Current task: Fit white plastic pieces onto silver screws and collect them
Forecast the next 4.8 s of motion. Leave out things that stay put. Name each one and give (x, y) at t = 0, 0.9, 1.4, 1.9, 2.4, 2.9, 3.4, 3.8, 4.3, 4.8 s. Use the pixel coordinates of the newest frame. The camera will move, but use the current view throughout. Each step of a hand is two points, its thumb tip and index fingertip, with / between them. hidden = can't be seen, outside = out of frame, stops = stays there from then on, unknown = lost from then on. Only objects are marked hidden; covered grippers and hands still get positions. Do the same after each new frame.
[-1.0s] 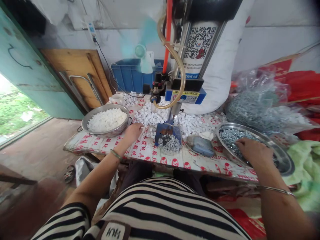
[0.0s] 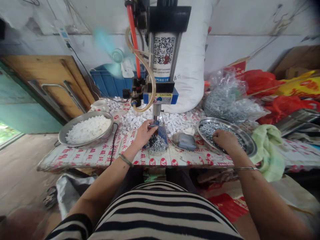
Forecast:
silver screw: hidden (157, 133) (155, 136) (157, 139) (152, 137) (152, 138) (158, 124) (155, 123) hidden hidden
small white plastic piece: hidden hidden hidden hidden (151, 140) (153, 143) (158, 127) (154, 125) stops
left hand: (154, 127)/(154, 124) (158, 139)/(156, 132) (157, 140)/(154, 130) (128, 128)/(130, 127) (150, 143)/(153, 129) (153, 141)/(150, 133) (152, 130)/(152, 125) (154, 130)/(155, 122) stops
right hand: (216, 137)/(214, 138) (159, 134)/(158, 132) (158, 138)/(155, 137) (159, 141)/(157, 139) (156, 138)/(153, 137) (156, 144)/(152, 136) (162, 128)/(158, 125) (157, 125)/(156, 124) (157, 126)/(154, 123) (170, 135)/(168, 128)

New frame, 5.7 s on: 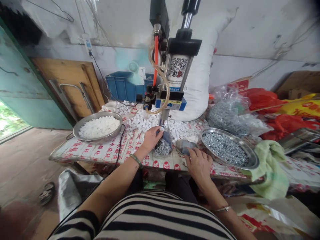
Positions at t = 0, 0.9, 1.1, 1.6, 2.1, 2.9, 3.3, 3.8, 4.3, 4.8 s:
small white plastic piece: (162, 129) (163, 137) (164, 133) (162, 132) (160, 134) stops
silver screw: hidden hidden hidden hidden hidden (172, 136) (166, 142) (166, 145) (166, 145) (160, 143)
left hand: (162, 132)/(162, 128) (159, 140)/(162, 139) (162, 135)/(163, 131) (161, 134)/(163, 132) (157, 133)/(157, 130) (164, 143)/(163, 145) (162, 145)/(163, 148) (146, 132)/(144, 133) (140, 134)/(141, 131) (159, 148)/(159, 138)
right hand: (187, 155)/(188, 148) (168, 142)/(169, 141) (165, 137)/(164, 138) (164, 135)/(162, 133) (208, 140)/(210, 141) (176, 136)/(172, 135) (169, 143)/(165, 141) (170, 146)/(167, 145) (169, 147)/(166, 146) (163, 146)/(159, 144)

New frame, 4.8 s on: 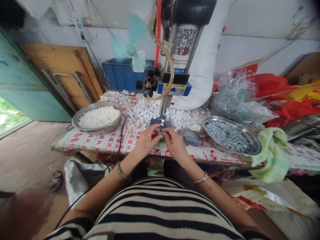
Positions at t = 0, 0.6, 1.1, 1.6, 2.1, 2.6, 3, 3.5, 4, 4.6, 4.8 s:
small white plastic piece: (161, 134) (162, 141) (163, 116) (163, 117) (163, 118) (167, 130) (169, 123) (163, 116) stops
left hand: (161, 136)/(161, 126) (161, 138)/(161, 133) (162, 122)/(164, 115) (163, 120)/(165, 116) (163, 121)/(164, 117) (167, 131)/(168, 131) (160, 123)/(159, 118) (162, 122)/(162, 114) (163, 120)/(164, 115) stops
right hand: (165, 134)/(161, 132) (166, 141)/(160, 137) (166, 117)/(163, 116) (165, 120)/(162, 116) (185, 142)/(188, 136) (176, 138)/(173, 130) (172, 125)/(168, 122) (166, 117)/(163, 116) (165, 119)/(162, 116) (183, 135)/(185, 127) (187, 146)/(188, 139)

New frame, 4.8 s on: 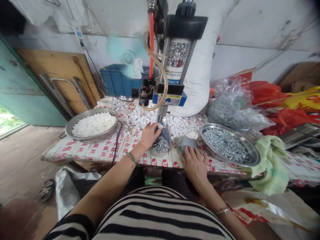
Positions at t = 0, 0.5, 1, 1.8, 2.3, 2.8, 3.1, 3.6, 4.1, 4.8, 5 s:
silver screw: hidden hidden hidden hidden hidden hidden (168, 133) (162, 141) (160, 143) (155, 138) (157, 140)
left hand: (160, 128)/(161, 125) (161, 129)/(161, 125) (161, 128)/(158, 126) (154, 138)/(154, 140) (152, 137)/(152, 139) (148, 137)/(150, 140) (156, 143)/(157, 146) (159, 146)/(160, 148) (153, 137)/(152, 140) (152, 142)/(153, 130) (155, 145)/(154, 130)
right hand: (184, 155)/(186, 148) (185, 154)/(186, 147) (173, 139)/(173, 129) (219, 143)/(219, 144) (221, 143)/(221, 145) (217, 141)/(214, 139) (176, 137)/(171, 131) (165, 143)/(163, 141) (163, 145)/(160, 143) (160, 140)/(156, 138) (160, 142)/(155, 140)

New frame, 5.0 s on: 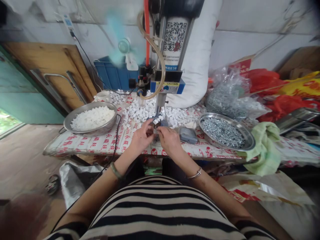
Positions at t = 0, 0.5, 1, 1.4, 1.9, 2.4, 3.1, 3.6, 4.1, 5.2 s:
small white plastic piece: (155, 132) (162, 132) (157, 117) (159, 117) (160, 117) (161, 118) (163, 119) (155, 121) hidden hidden
left hand: (155, 135)/(153, 120) (155, 129)/(154, 126) (157, 122)/(157, 117) (158, 119)/(159, 116) (159, 119)/(159, 116) (158, 119)/(159, 117) (156, 125)/(157, 124) (155, 124)/(155, 120) (154, 128)/(152, 129) (158, 130)/(155, 129)
right hand: (159, 132)/(155, 130) (165, 132)/(160, 129) (161, 117)/(158, 115) (161, 119)/(157, 115) (181, 140)/(183, 133) (183, 143)/(183, 136) (162, 124)/(161, 117) (156, 126)/(156, 114) (179, 121)/(180, 114) (216, 129)/(211, 128)

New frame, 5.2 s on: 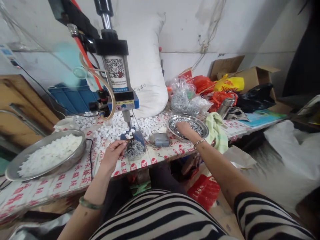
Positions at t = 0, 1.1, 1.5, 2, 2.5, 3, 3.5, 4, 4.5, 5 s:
silver screw: hidden (132, 140) (131, 140) (132, 142) (126, 142) (130, 134) hidden hidden hidden hidden
small white plastic piece: hidden hidden hidden hidden (125, 144) (132, 136) (128, 131) (130, 130) (131, 130) (132, 152)
left hand: (128, 144)/(126, 144) (131, 142)/(133, 146) (131, 140)/(134, 145) (115, 142)/(116, 141) (125, 145)/(127, 143) (125, 138)/(125, 139) (129, 135)/(128, 130) (130, 133)/(130, 130) (130, 133)/(130, 130) (131, 151)/(133, 150)
right hand: (181, 128)/(178, 128) (133, 138)/(134, 139) (133, 141)/(131, 141) (135, 143)/(133, 142) (129, 144)/(126, 143) (135, 136)/(131, 134) (131, 130)/(129, 130) (139, 134)/(135, 129) (158, 147)/(156, 141) (136, 151)/(131, 147)

